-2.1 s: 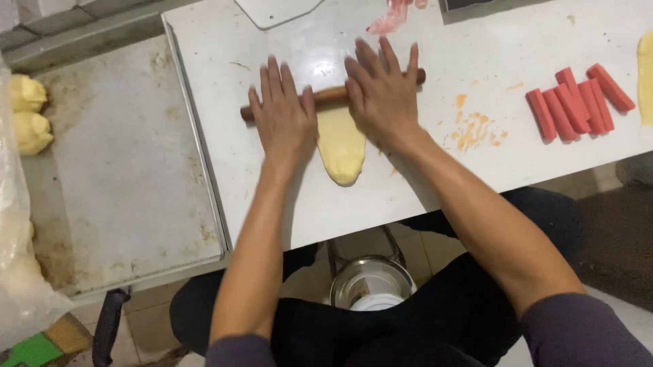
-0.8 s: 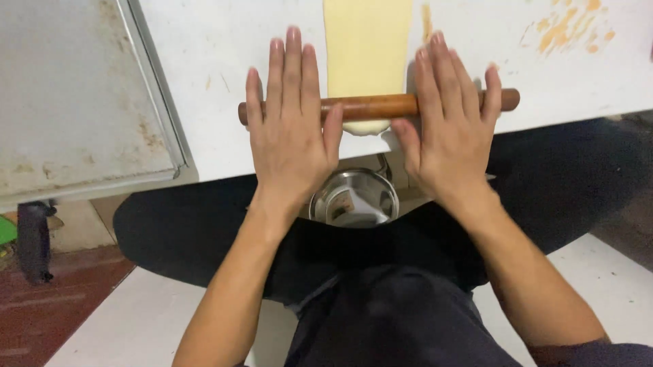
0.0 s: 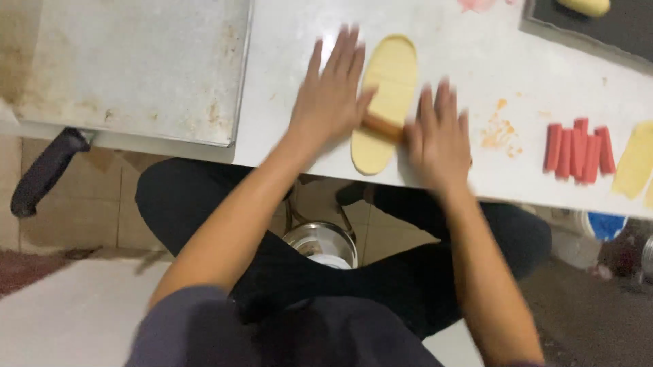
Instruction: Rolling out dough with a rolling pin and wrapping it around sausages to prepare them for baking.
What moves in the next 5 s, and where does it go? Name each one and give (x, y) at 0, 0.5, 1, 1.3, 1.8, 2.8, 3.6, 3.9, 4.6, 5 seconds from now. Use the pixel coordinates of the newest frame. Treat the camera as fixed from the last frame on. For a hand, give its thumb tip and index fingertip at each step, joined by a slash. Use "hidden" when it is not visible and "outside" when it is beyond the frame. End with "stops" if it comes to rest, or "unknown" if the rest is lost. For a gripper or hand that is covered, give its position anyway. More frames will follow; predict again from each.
wooden rolling pin: (382, 126) (475, 89) (509, 47) stops
piece of yellow dough: (385, 103) (387, 98) (384, 114) (383, 120) (436, 197) (399, 121) (400, 117) (398, 112) (406, 123) (394, 118)
left hand: (376, 92)/(361, 51) (414, 167)/(396, 115) (395, 58)/(392, 53) (392, 66)/(387, 64) (419, 186)/(421, 181) (379, 189)/(384, 167) (378, 196)/(383, 174) (370, 165)/(369, 157) (402, 64)/(402, 45) (389, 61)/(386, 58)
right hand: (410, 123)/(426, 91) (480, 138)/(487, 131) (416, 60)/(421, 55) (418, 75)/(423, 76) (463, 198)/(463, 193) (387, 193)/(401, 165) (394, 205)/(394, 182) (413, 181)/(412, 177) (436, 79)/(440, 71) (424, 75)/(427, 71)

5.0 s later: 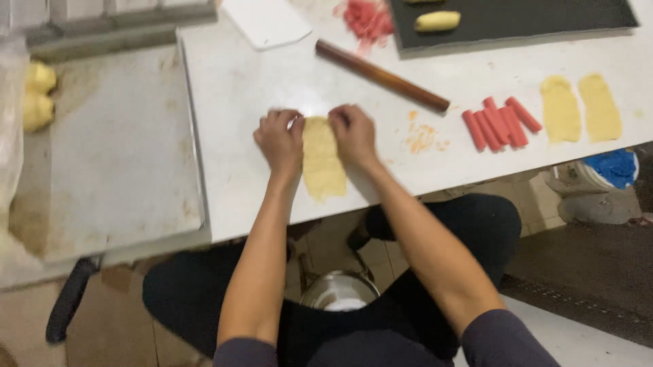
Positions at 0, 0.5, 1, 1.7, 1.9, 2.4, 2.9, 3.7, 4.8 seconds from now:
piece of yellow dough: (322, 157) (324, 160) (324, 160) (324, 161) (324, 163) (326, 162) (325, 159) (323, 169) (324, 187)
red sausage: (473, 131) (465, 131) (336, 134) (316, 117) (317, 127) hidden hidden hidden hidden
left hand: (303, 119)/(299, 118) (309, 142)/(289, 117) (319, 147)/(313, 132) (307, 120)/(302, 115) (313, 132)/(310, 117) (325, 153)/(313, 132) (321, 158)/(317, 142) (323, 169)/(318, 158) (325, 205)/(319, 190)
right hand: (334, 118)/(335, 114) (462, 139)/(475, 133) (341, 137)/(348, 125) (326, 115)/(325, 105) (321, 127)/(319, 114) (330, 147)/(324, 132) (328, 149)/(321, 141) (334, 162)/(324, 157) (345, 196)/(331, 186)

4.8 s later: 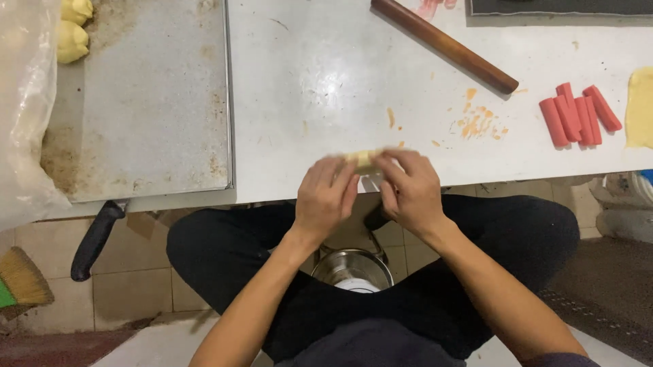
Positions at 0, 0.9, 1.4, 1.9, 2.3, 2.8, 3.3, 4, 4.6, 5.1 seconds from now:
wooden rolling pin: (444, 44) (444, 44) (444, 44) (444, 44) (444, 44) (444, 44) (444, 44) (444, 44) (443, 43) (359, 122)
piece of yellow dough: (364, 161) (491, 87) hidden hidden hidden outside hidden hidden hidden hidden
piece of yellow dough: (71, 42) (71, 42) (71, 42) (71, 42) (71, 42) (75, 36) (363, 135) (365, 128) (368, 125) (366, 114)
left hand: (360, 180)/(355, 163) (347, 149)/(332, 117) (351, 140)/(340, 104) (348, 138)/(335, 106) (209, 92)/(199, 76) (97, 37)/(87, 52) (375, 155)/(342, 122) (354, 130)/(349, 116) (395, 151)/(386, 106) (343, 117)/(331, 86)
right hand: (383, 174)/(369, 161) (477, 116)/(477, 96) unknown

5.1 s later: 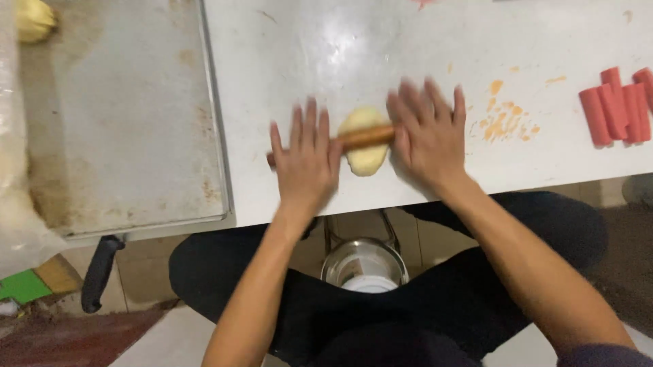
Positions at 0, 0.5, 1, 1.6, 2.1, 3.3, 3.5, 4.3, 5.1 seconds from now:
wooden rolling pin: (359, 140) (352, 88) (355, 77) (337, 129) (352, 203) (348, 73) (348, 48) (487, 23) (487, 23)
piece of yellow dough: (365, 142) (357, 125) (360, 122) (352, 124) (358, 165) (356, 133) (356, 129) (362, 148) (396, 222)
left hand: (339, 139)/(323, 105) (324, 71)/(298, 35) (327, 105)/(299, 59) (328, 66)/(300, 34) (356, 209)/(323, 174) unknown
right hand: (394, 125)/(389, 90) (377, 63)/(374, 24) (389, 78)/(383, 39) (376, 70)/(375, 40) (392, 204)/(406, 166) unknown

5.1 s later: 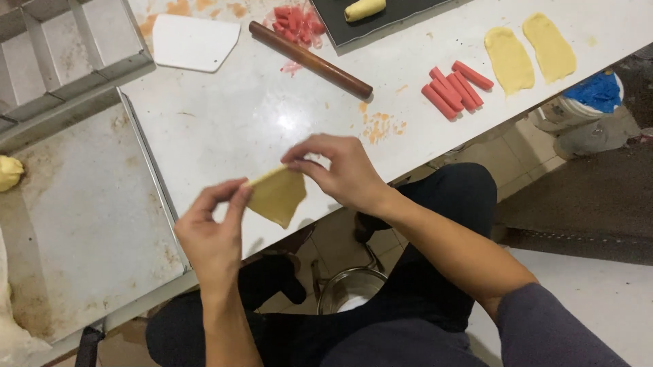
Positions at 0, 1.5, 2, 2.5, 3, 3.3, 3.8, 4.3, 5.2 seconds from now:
piece of yellow dough: (276, 194) (267, 165) (270, 167) (282, 167) (272, 168) (272, 168) (275, 169) stops
red sausage: (439, 102) (439, 102) (439, 102) (439, 102) (432, 98) (326, 132) (245, 137) (248, 135) hidden
left hand: (254, 186)/(244, 180) (304, 220)/(295, 202) (257, 181)/(253, 175) (272, 167)/(252, 150) (252, 175)/(237, 161) (259, 169)/(255, 154) (236, 141)/(230, 137) (246, 144)/(244, 142) (253, 158)/(241, 143)
right hand: (288, 165)/(284, 158) (305, 215)/(282, 199) (292, 158)/(287, 151) (290, 131)/(283, 113) (429, 99)/(436, 91) (331, 126)/(329, 113) (250, 128)/(245, 113) (253, 135)/(250, 135) (276, 144)/(260, 131)

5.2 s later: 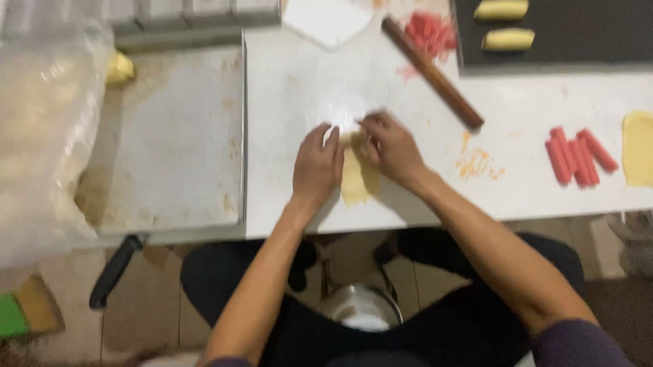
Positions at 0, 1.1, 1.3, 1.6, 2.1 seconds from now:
piece of yellow dough: (356, 168) (353, 168) (359, 172) (359, 178) (366, 197)
left hand: (342, 146)/(337, 128) (351, 181)/(344, 168) (365, 209)/(358, 184) (364, 211)/(361, 189) (359, 238)/(360, 217)
right hand: (367, 141)/(358, 123) (373, 176)/(361, 163) (375, 199)/(361, 185) (373, 203)/(361, 192) (384, 241)/(370, 215)

